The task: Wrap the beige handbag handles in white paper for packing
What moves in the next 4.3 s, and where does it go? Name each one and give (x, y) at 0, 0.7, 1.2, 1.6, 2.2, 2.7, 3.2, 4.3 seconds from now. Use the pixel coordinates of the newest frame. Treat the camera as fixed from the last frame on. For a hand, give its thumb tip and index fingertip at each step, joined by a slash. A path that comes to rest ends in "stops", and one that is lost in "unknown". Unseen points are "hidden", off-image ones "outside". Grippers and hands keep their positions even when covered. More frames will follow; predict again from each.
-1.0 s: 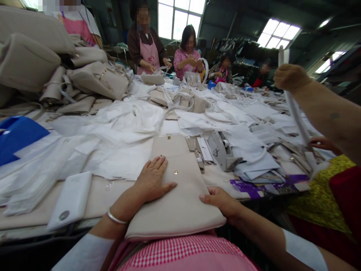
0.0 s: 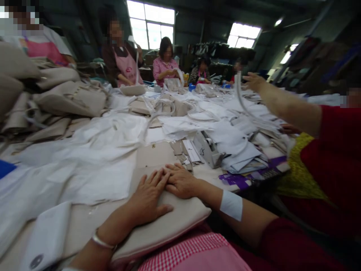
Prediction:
beige flap handbag: (159, 202) (170, 179) (165, 180) (155, 211) (155, 211) (163, 205) (162, 205) (162, 202)
white paper sheet: hidden (240, 143) (208, 123) (148, 168) (150, 173) (154, 169) (155, 169) (154, 175)
left hand: (171, 208)/(170, 175) (170, 201)/(169, 179) (168, 204)/(169, 178) (136, 183)/(128, 168) (148, 189)/(152, 192) (154, 193)/(161, 187) (164, 168)/(165, 164) (168, 199)/(166, 176)
right hand: (166, 187)/(160, 177) (237, 129)/(235, 128) (211, 122)/(211, 124) (172, 179)/(170, 183) (181, 156)/(176, 165) (150, 181)/(148, 177) (153, 185)/(147, 170) (153, 180)/(150, 169)

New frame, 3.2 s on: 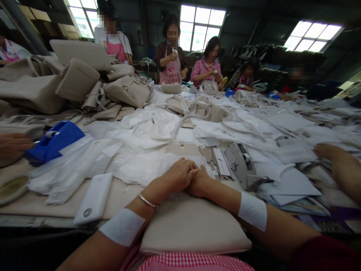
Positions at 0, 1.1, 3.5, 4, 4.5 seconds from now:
white paper sheet: (185, 169) (184, 174) (192, 197) (184, 197) (179, 198)
left hand: (197, 171)/(197, 168) (196, 205)/(196, 180) (186, 194)/(191, 175) (173, 192)/(161, 179) (170, 191)/(161, 174)
right hand: (179, 184)/(175, 167) (183, 180)/(180, 168) (191, 179)/(192, 182) (192, 183)/(198, 189) (194, 192)/(190, 189)

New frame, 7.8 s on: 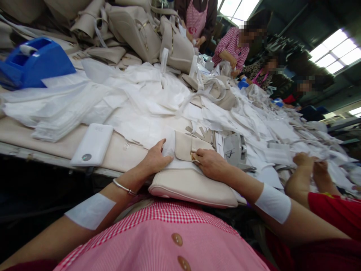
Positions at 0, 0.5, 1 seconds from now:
white paper sheet: (182, 163) (182, 164) (190, 162)
left hand: (172, 157)/(164, 139) (171, 156)/(164, 139) (181, 144)/(174, 147)
right hand: (195, 161)/(194, 161) (202, 165)/(193, 155) (210, 157)/(203, 161)

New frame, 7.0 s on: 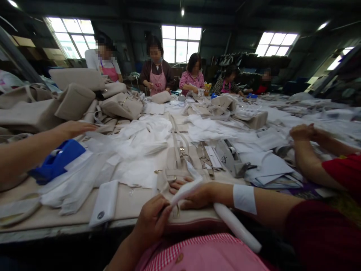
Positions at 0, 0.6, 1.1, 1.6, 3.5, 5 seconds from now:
beige handbag with straps and zipper: (192, 196) (194, 192) (187, 199) (188, 198) (179, 195) (195, 204)
left hand: (167, 208)/(169, 213) (181, 189)/(187, 180) (183, 201)/(188, 193) (181, 201)/(186, 191) unknown
right hand: (180, 211)/(168, 192) (196, 190)/(187, 197) (180, 155)/(181, 153) (187, 141)/(186, 143) (179, 91)/(170, 87) (195, 149)/(191, 140)

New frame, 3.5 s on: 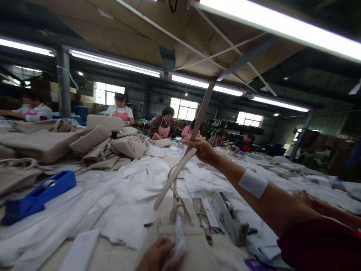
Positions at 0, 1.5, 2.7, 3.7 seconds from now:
beige handbag with straps and zipper: (180, 245) (194, 269) outside outside
right hand: (188, 149)/(182, 146) (194, 198)/(190, 188) (181, 225)/(186, 234) (181, 226)/(186, 236)

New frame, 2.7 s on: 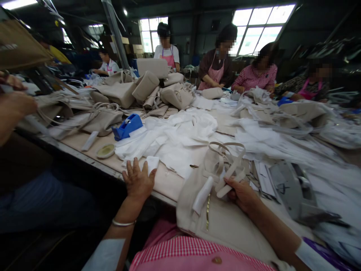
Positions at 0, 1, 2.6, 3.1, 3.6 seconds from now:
beige handbag with straps and zipper: (220, 215) (215, 209) (213, 193) stops
left hand: (155, 170)/(147, 162) (110, 145)/(103, 151) (189, 125)/(188, 126) (192, 126)/(193, 128) (189, 120)/(188, 121)

